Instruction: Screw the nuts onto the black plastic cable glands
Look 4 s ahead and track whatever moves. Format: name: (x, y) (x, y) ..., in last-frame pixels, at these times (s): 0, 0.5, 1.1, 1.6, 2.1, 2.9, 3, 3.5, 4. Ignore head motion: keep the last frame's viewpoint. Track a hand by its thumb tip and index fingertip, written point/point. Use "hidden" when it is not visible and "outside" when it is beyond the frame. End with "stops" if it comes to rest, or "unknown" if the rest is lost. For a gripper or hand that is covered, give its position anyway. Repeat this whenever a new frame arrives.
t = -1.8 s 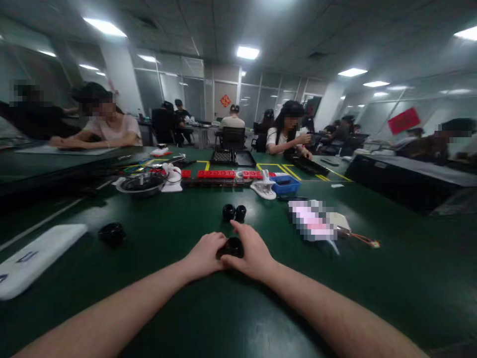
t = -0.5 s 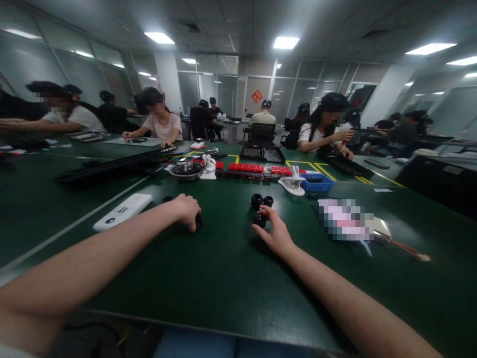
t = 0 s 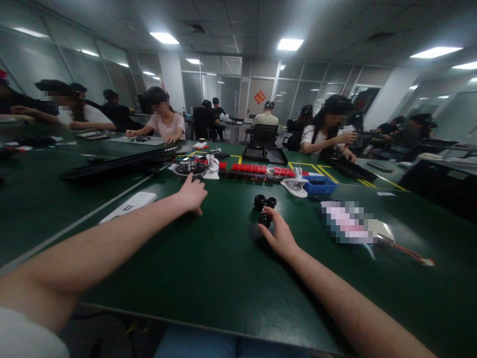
black plastic gland nut: (265, 220) (256, 237) (194, 188) (185, 194) (184, 202) stops
black cable gland with nut: (259, 202) (259, 202) (259, 202) (259, 202) (259, 202) (259, 202) (259, 202) (239, 201) (267, 247)
left hand: (203, 215)/(207, 201) (254, 247)/(264, 237) (199, 193)/(198, 183) (189, 197)/(189, 189) (188, 208)/(190, 199) (259, 210)/(251, 191) (265, 207)/(253, 193) (246, 207)/(237, 203) (277, 266)/(272, 246)
right hand: (262, 224)/(264, 208) (252, 251)/(253, 219) (261, 232)/(257, 216) (264, 227)/(261, 216) (264, 226)/(260, 220) (266, 227)/(260, 222) (267, 227)/(262, 221) (269, 225)/(266, 219) (265, 232)/(268, 214)

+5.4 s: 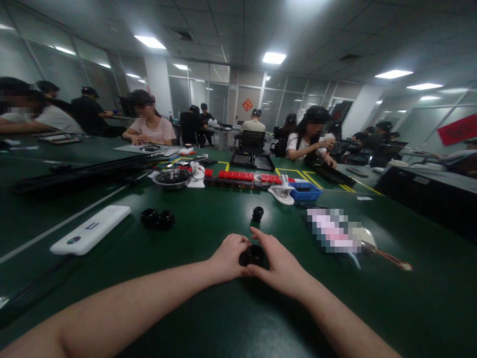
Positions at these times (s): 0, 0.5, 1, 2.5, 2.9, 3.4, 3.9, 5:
right hand: (251, 267)/(250, 230) (249, 262)/(253, 226) (251, 260)/(254, 227) (251, 258)/(253, 229) (257, 259)/(253, 228) (256, 260)/(257, 222) (258, 256)/(257, 223) (256, 263)/(251, 228)

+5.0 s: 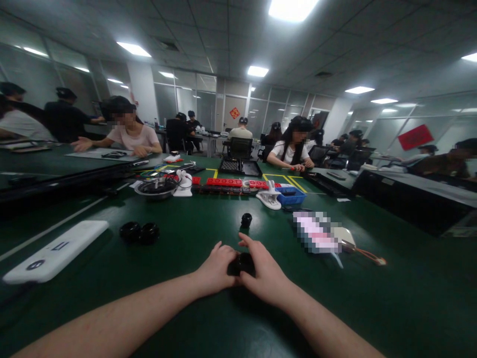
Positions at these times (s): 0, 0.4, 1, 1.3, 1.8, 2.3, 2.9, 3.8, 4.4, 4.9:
black cable gland with nut: (242, 266) (239, 265) (243, 259) (242, 259) (245, 254) (242, 258) stops
right hand: (245, 271)/(239, 235) (246, 272)/(236, 240) (242, 272)/(245, 234) (245, 268)/(245, 235) (248, 261)/(249, 232) (246, 265)/(244, 234) (248, 267)/(247, 235) (242, 265)/(243, 234) (246, 272)/(239, 240) (247, 271)/(240, 238)

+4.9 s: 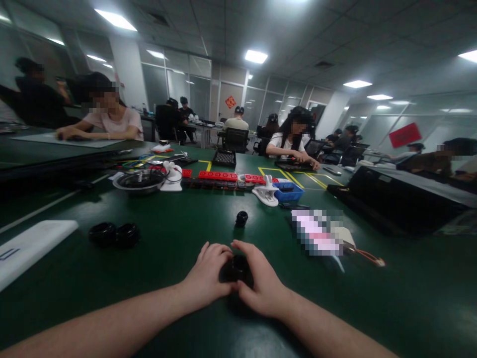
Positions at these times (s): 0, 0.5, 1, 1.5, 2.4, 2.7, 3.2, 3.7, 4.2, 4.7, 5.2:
right hand: (242, 282)/(234, 244) (240, 281)/(233, 244) (238, 280)/(238, 241) (243, 280)/(237, 242) (232, 278)/(236, 240) (241, 281)/(238, 240) (239, 280)/(235, 242) (238, 283)/(234, 244) (232, 284)/(238, 239) (229, 286)/(239, 238) (236, 284)/(237, 241)

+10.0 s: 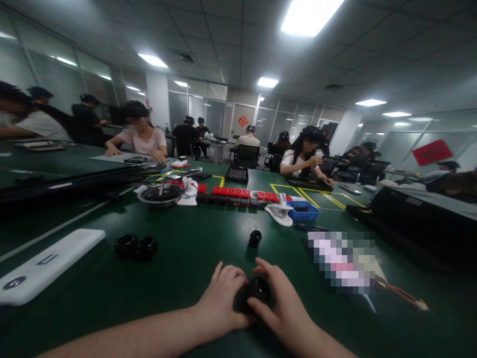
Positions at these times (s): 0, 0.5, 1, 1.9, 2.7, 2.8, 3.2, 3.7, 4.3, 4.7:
left hand: (251, 321)/(251, 292) (252, 321)/(255, 287) (251, 319)/(254, 293) (251, 321)/(253, 291) (250, 319)/(255, 290) (250, 320)/(254, 291) (247, 317)/(253, 293) (248, 316)/(254, 292) (245, 311)/(248, 289) (244, 313)/(250, 289)
right hand: (255, 299)/(258, 262) (253, 305)/(246, 269) (260, 314)/(254, 267) (255, 316)/(253, 267) (258, 315)/(250, 269) (263, 321)/(252, 270) (255, 312)/(249, 269) (256, 312)/(250, 269) (259, 315)/(251, 271) (255, 311)/(251, 269)

